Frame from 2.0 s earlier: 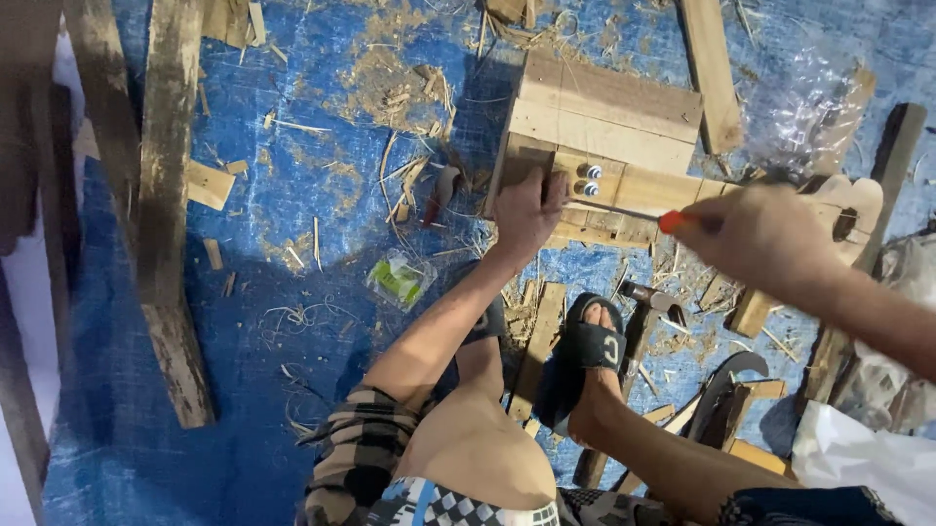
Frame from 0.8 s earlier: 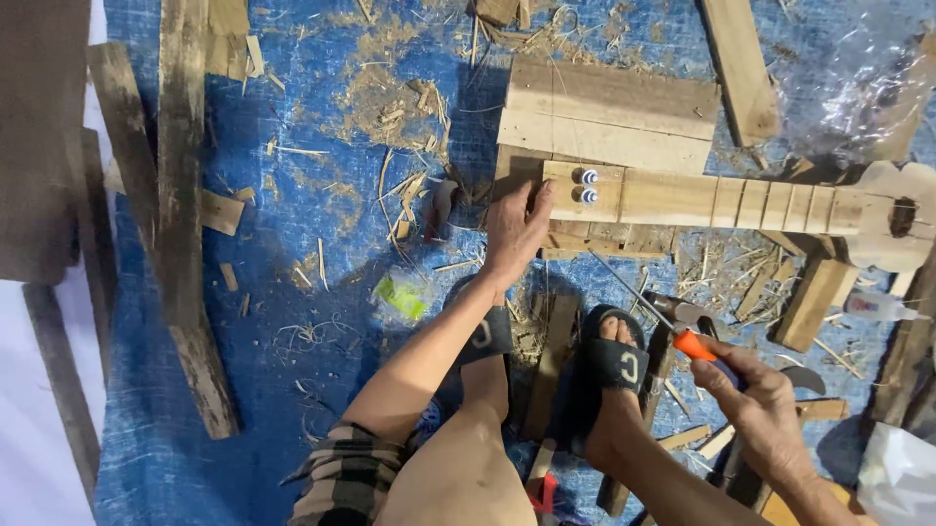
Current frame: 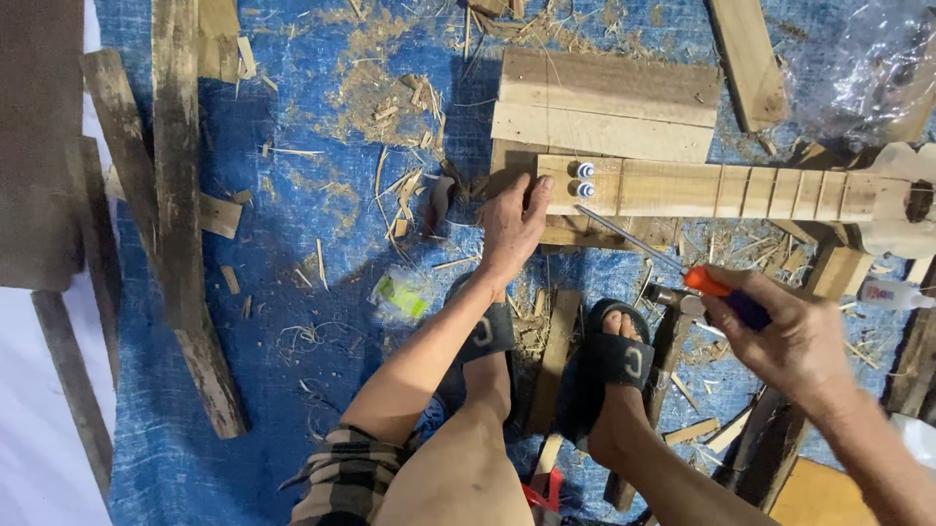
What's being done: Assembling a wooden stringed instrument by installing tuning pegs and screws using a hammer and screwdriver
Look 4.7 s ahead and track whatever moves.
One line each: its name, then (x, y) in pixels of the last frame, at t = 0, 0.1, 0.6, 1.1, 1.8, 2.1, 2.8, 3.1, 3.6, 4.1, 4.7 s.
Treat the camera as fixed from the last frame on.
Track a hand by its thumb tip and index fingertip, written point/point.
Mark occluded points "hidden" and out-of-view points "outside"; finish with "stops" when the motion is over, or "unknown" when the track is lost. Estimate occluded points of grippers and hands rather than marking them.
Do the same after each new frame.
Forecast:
orange and blue screwdriver: (696, 278) (696, 264) (626, 239) (626, 209) (625, 230) (630, 234) (584, 214) (583, 217) (599, 214) (614, 212) (612, 206)
claw hammer: (668, 342) (668, 342) (668, 342) (668, 342) (668, 342) (668, 342) (668, 342) (668, 342) (668, 342) (668, 344) (845, 336)
small wooden guitar: (746, 191) (743, 192) (722, 189) (706, 178) (719, 184) (706, 185) (738, 191) (710, 191) (791, 199) (803, 211) (790, 205)
left hand: (550, 183)/(532, 172) (549, 182)/(537, 181) (535, 194)/(515, 232) (550, 204)/(526, 219) (547, 199)/(524, 231) (547, 195)/(526, 228) (541, 203)/(533, 223) (572, 249)/(570, 169) (646, 225)/(623, 241) (629, 227)/(610, 239) (634, 215)/(648, 197)
right hand: (708, 307)/(712, 270) (713, 282)/(703, 255) (667, 246)/(632, 233) (612, 210)/(648, 220) (655, 246)/(637, 231) (625, 228)/(693, 279) (581, 203)/(619, 216) (583, 206)/(599, 186) (599, 222)/(609, 180) (652, 341)/(676, 349) (822, 358)/(842, 305)

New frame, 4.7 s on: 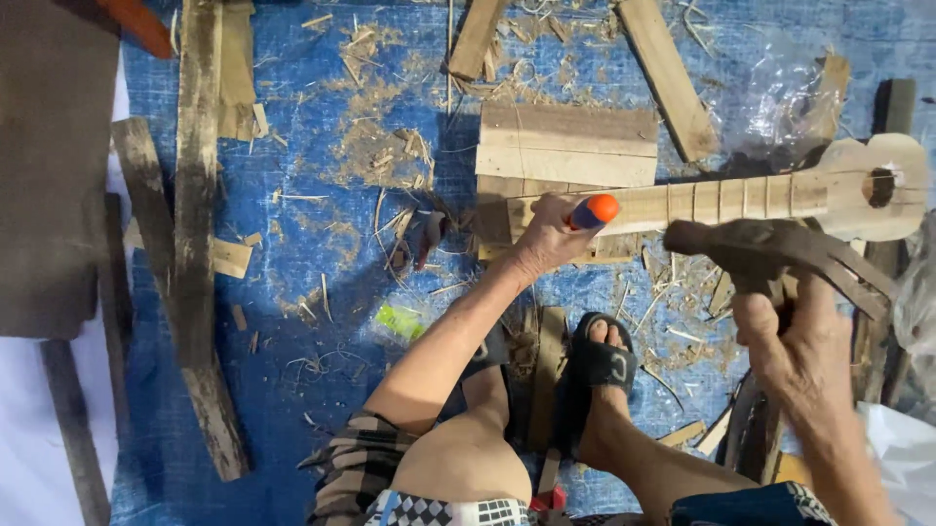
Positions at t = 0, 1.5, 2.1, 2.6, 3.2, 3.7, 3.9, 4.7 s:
claw hammer: (772, 292) (760, 260) (764, 271) (829, 268) (847, 273) (718, 356) (690, 380) (646, 384)
small wooden guitar: (721, 202) (751, 217) (775, 202) (715, 213) (719, 213) (727, 208) (722, 206) (685, 201)
left hand: (604, 221)/(614, 206) (615, 231)/(590, 242) (610, 232)/(593, 243) (600, 232)/(578, 245) (600, 236)/(587, 244) (609, 225)/(591, 237) (602, 230)/(594, 235) (601, 240)/(591, 248)
right hand: (752, 301)/(767, 269) (711, 251)/(728, 204) (706, 262)/(713, 198) (784, 253)/(794, 283) (801, 263)/(799, 298) (695, 353)/(700, 344) (675, 366)/(684, 389) (589, 231)/(563, 221)

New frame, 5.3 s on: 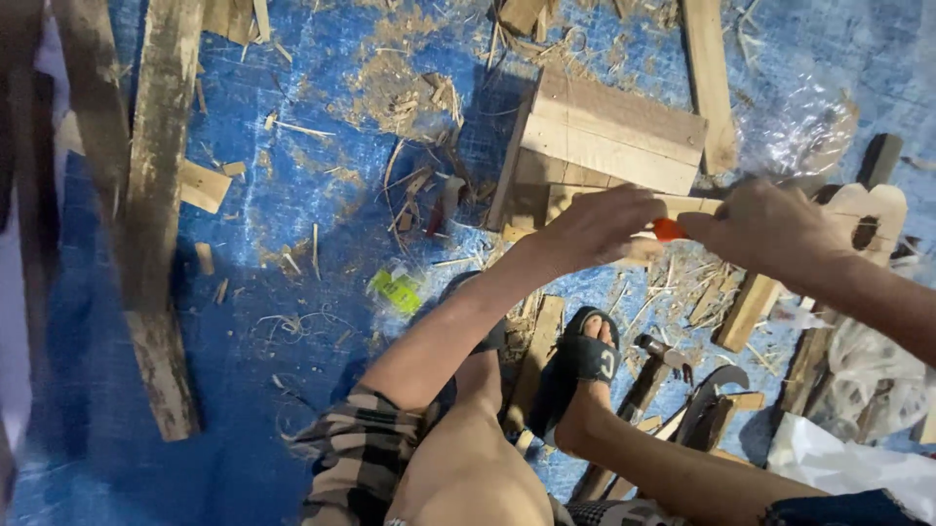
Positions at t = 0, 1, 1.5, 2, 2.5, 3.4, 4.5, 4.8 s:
orange and blue screwdriver: (665, 229) (681, 243) (688, 244) (670, 244) (665, 243) (656, 241) (756, 297) (787, 314)
small wooden guitar: (709, 210) (793, 222) (746, 214) (798, 221) (761, 222) (749, 214) (786, 229) (790, 244)
left hand: (623, 242)/(662, 222) (691, 253)/(696, 240) (667, 264)/(670, 248) (679, 256)/(665, 254) (663, 250)/(645, 256) (641, 255)/(629, 249) (716, 263)/(678, 282) (680, 275)/(647, 270)
right hand: (682, 217)/(726, 250) (676, 227)/(706, 250) (680, 247)/(719, 250) (683, 226)/(653, 194) (683, 234)/(648, 223) (698, 239)/(650, 242) (691, 277)/(692, 297) (721, 276)/(684, 270)

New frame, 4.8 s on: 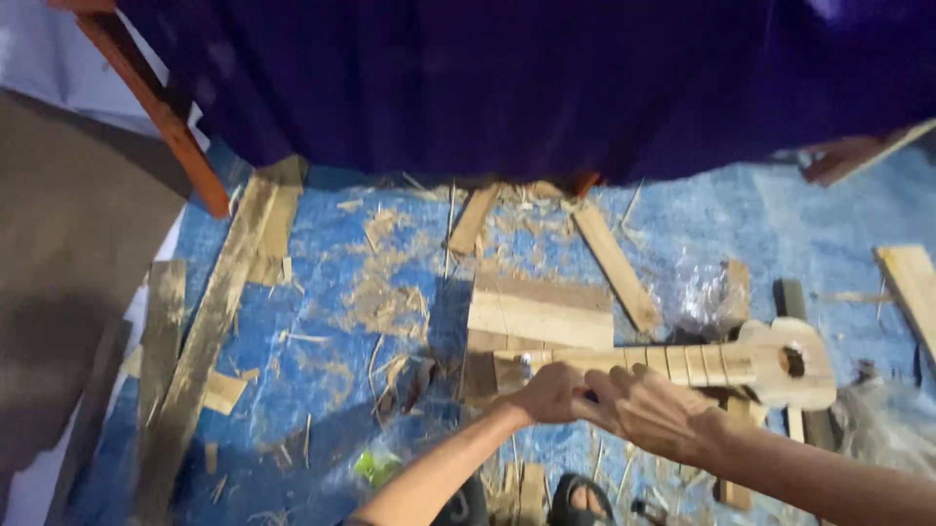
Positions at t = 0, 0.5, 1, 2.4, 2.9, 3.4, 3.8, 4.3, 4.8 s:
orange and blue screwdriver: (588, 394) (580, 386) (581, 400) (639, 410) stops
small wooden guitar: (673, 365) (686, 365) (656, 363) (652, 358) stops
screw with washer: hidden hidden hidden hidden (553, 430) (572, 416) (571, 413) (571, 408) (555, 375)
left hand: (597, 404)/(568, 403) (583, 393)/(567, 397) (567, 379)/(580, 370) (537, 413)/(535, 401) (550, 427)/(543, 393) (515, 367)/(497, 351) (505, 362)/(497, 352) (543, 374)/(508, 344) (523, 371)/(503, 340)
right hand: (609, 394)/(580, 393) (579, 386)/(598, 402) (599, 424)/(610, 414) (548, 428)/(544, 406) (546, 437)/(543, 423) (572, 420)/(577, 417) (568, 413)/(572, 407) (570, 413)/(574, 406) (554, 377)/(560, 370)

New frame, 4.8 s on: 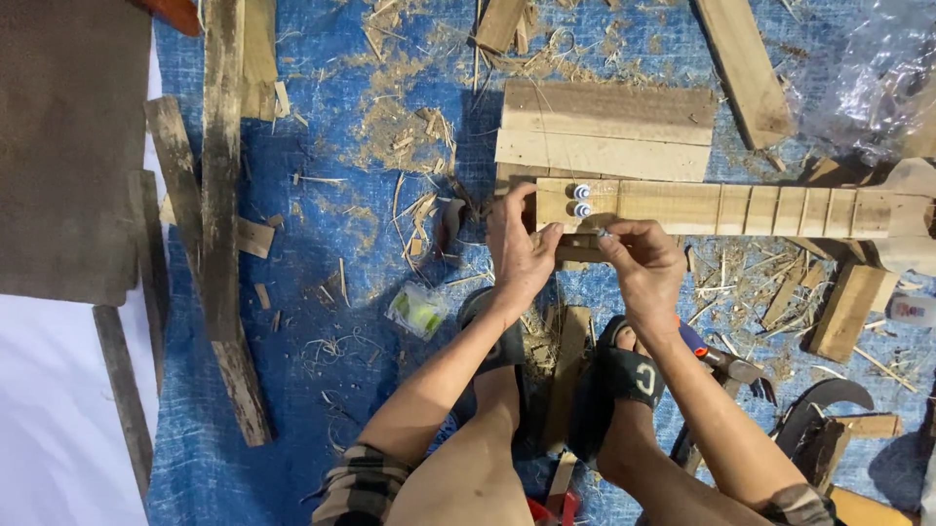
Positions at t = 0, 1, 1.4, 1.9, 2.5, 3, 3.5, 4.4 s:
screw with washer: (601, 234) hidden hidden (589, 234) (579, 231) (573, 230) (568, 229) (527, 226)
left hand: (559, 227)/(532, 187) (559, 235)/(533, 212) (558, 233)/(533, 212) (559, 233)/(534, 213) (555, 232)/(531, 211) (567, 238)/(570, 224) (562, 234)/(563, 229) (517, 228)/(519, 231)
right hand: (599, 236)/(610, 227) (573, 274)/(575, 232) (582, 268)/(573, 248) (587, 238)/(599, 233) (578, 234)/(588, 231) (577, 225)/(584, 226) (573, 235)/(577, 231) (798, 206)/(785, 226)

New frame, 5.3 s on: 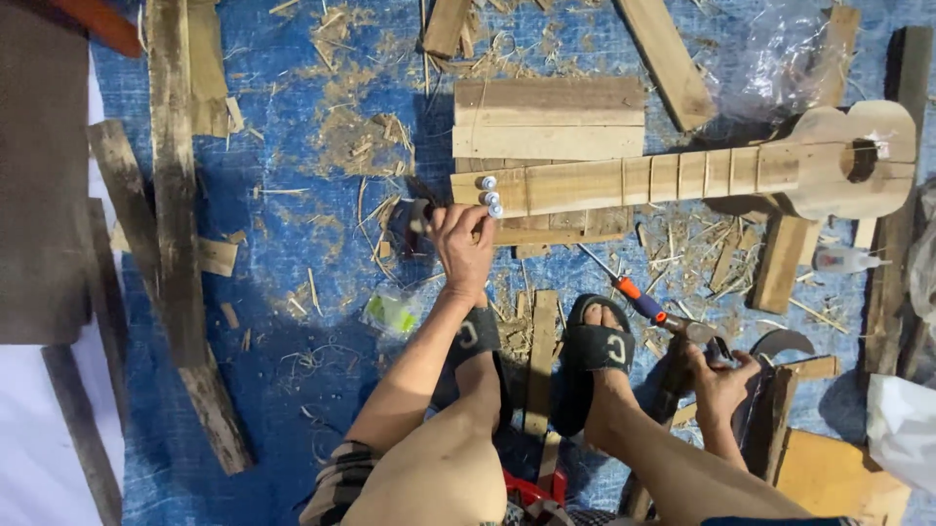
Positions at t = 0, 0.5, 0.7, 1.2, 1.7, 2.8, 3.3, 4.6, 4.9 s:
claw hammer: (677, 370) (676, 384) (692, 372) (514, 262) (505, 248) (519, 249) stops
small wooden guitar: (684, 175) (672, 186) (671, 186) (642, 182) (631, 182) stops
right hand: (690, 350)/(737, 354) (670, 378)/(677, 390) (676, 355)/(695, 334) (528, 256)/(522, 234) (520, 244)/(523, 226) (520, 246)/(523, 235) stops

